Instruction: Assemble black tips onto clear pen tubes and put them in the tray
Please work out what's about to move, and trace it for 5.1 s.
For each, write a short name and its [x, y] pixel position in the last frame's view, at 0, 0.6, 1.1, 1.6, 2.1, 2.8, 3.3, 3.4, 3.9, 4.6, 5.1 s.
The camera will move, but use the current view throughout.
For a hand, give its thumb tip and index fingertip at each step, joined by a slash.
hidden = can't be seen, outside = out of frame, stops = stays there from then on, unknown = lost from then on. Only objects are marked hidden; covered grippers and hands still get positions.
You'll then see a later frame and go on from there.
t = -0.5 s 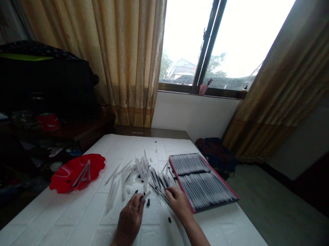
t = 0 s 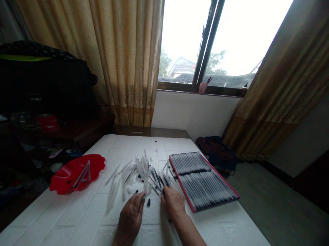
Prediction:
clear pen tube: [140, 197] [136, 196] [136, 197] [138, 200] [140, 198] [144, 201] [145, 201] [145, 200] [148, 201] stops
thin ink refill: [166, 187] [160, 193] [158, 194] [158, 198] hidden hidden hidden hidden hidden hidden hidden
black pen tip: [170, 219] [170, 219] [170, 219] [170, 219] [170, 220] [162, 206] [163, 202] [162, 202] [159, 203] stops
left hand: [144, 202]/[145, 194] [139, 199]/[142, 193] [140, 200]/[144, 194] [142, 202]/[147, 196] [142, 202]/[147, 196] [146, 204]/[150, 197] stops
right hand: [165, 195]/[163, 195] [174, 192]/[172, 193] [174, 192]/[172, 193] [170, 195]/[167, 196] [172, 212]/[168, 212] [162, 208]/[163, 206] [165, 201]/[164, 200] [166, 201]/[164, 197] [160, 199]/[160, 200] [157, 199]/[158, 198] [157, 201]/[156, 199]

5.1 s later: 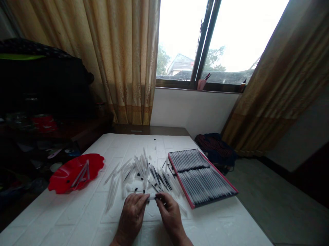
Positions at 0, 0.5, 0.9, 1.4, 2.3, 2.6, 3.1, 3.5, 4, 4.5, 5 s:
clear pen tube: [148, 198] [149, 201] [149, 200] [149, 200] [150, 201] [150, 200] [152, 200] [160, 184] [159, 185] [154, 190] [153, 192]
clear pen cap: hidden hidden hidden hidden hidden hidden hidden [146, 177] [143, 181] [139, 185] [139, 187]
left hand: [145, 203]/[150, 195] [147, 204]/[153, 197] [147, 203]/[152, 197] [147, 204]/[152, 198] [147, 204]/[153, 198] [146, 205]/[152, 198] [148, 203]/[152, 197] [149, 184]/[151, 179] [144, 183]/[145, 180] [140, 182]/[138, 180] [139, 182]/[137, 183]
right hand: [156, 198]/[155, 196] [157, 195]/[157, 207] [158, 200]/[156, 197] [158, 201]/[156, 196] [158, 198]/[157, 208] [158, 201]/[156, 200] [155, 204]/[153, 196] [170, 191]/[166, 189] [170, 191]/[167, 188] [167, 194]/[163, 191] [165, 195]/[162, 193]

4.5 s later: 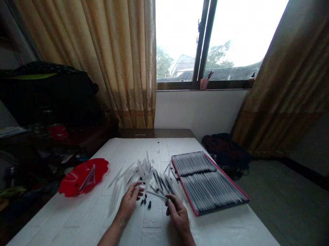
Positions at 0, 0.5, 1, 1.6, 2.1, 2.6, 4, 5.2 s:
clear pen tube: [156, 195] [154, 197] [153, 196] [149, 206] [147, 209] [145, 207] [225, 179] hidden
clear pen cap: [141, 189] [141, 191] [138, 192] [139, 204] [138, 207] [137, 205] hidden hidden
left hand: [140, 187]/[140, 184] [140, 186]/[138, 187] [139, 188]/[137, 189] [142, 203]/[141, 202] [141, 206]/[139, 208] [140, 202]/[139, 205] [134, 197]/[133, 195] [132, 198]/[134, 195]
right hand: [168, 199]/[165, 196] [166, 201]/[164, 198] [166, 201]/[163, 197] [159, 209]/[155, 207] [157, 211]/[155, 213] [154, 210]/[153, 213] [231, 188]/[230, 187] [172, 188]/[171, 187]

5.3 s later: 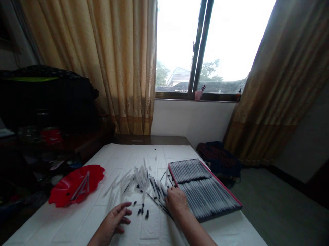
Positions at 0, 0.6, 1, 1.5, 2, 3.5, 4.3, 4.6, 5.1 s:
clear pen tube: hidden [168, 197] [145, 211] [146, 214] [171, 209] [160, 206] [162, 206] [164, 204] [168, 206]
thin ink refill: hidden hidden hidden hidden hidden [152, 190] [159, 199] hidden hidden
left hand: [129, 206]/[130, 204] [129, 207]/[130, 204] [135, 215]/[134, 206] [138, 219]/[138, 221] [141, 212]/[143, 210] [151, 179]/[149, 181] [158, 194]/[158, 194] [152, 196]/[153, 192] [153, 199]/[158, 199]
right hand: [168, 198]/[167, 196] [169, 195]/[167, 196] [155, 214]/[152, 213] [154, 210]/[153, 208] [174, 196]/[168, 198] [160, 206]/[157, 208] [161, 206]/[158, 206] [168, 202]/[163, 201] [169, 201]/[165, 200]

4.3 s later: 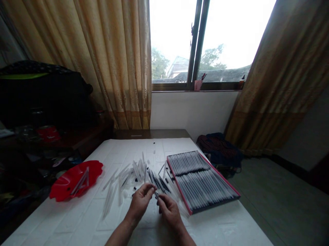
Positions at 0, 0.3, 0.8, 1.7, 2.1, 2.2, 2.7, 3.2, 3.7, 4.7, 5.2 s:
clear pen tube: [159, 198] [160, 196] [164, 198] [154, 199] [152, 201] [152, 201] [151, 206] [149, 206] stops
black pen tip: hidden hidden hidden [145, 195] [145, 197] [144, 197] [143, 202] [140, 204] stops
left hand: [154, 187]/[154, 187] [148, 189]/[150, 185] [151, 191]/[155, 192] [147, 194]/[146, 192] [145, 197]/[146, 194] [144, 197]/[146, 196] [141, 203]/[144, 203] [141, 203]/[142, 202] [141, 203]/[142, 202] [138, 202]/[140, 201] [137, 202]/[138, 201]
right hand: [158, 199]/[155, 198] [164, 194]/[160, 193] [165, 194]/[162, 192] [154, 202]/[151, 200] [153, 204]/[150, 202] [153, 204]/[149, 202] [152, 209]/[151, 208] [153, 209]/[151, 207] [154, 208]/[153, 206] [154, 206]/[153, 205] [154, 205]/[152, 202]

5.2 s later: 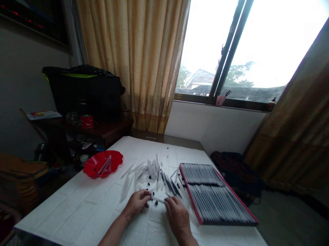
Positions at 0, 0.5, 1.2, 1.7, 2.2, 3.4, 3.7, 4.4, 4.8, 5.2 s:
clear pen tube: [160, 200] [160, 199] [160, 199] [163, 197] [165, 198] [169, 195] [165, 197] [161, 200] [159, 207] [158, 209]
black pen tip: [152, 197] [151, 196] [150, 196] [151, 195] [153, 197] [158, 192] [159, 191] hidden hidden hidden
clear pen cap: hidden hidden hidden hidden hidden [149, 186] [151, 192] [153, 194] [153, 204] [153, 207]
left hand: [152, 196]/[151, 195] [152, 195]/[151, 196] [152, 193]/[151, 196] [152, 192]/[151, 195] [152, 195]/[152, 197] [150, 191]/[153, 188] [151, 193]/[153, 189] [152, 195]/[155, 193] [151, 206]/[156, 204] [151, 208]/[156, 208]
right hand: [166, 203]/[164, 199] [165, 204]/[165, 198] [168, 203]/[166, 204] [173, 200]/[171, 199] [173, 198]/[172, 200] [171, 202]/[168, 192] [169, 204]/[165, 194] [167, 207]/[162, 200] [165, 209]/[163, 212] [165, 211]/[163, 215]

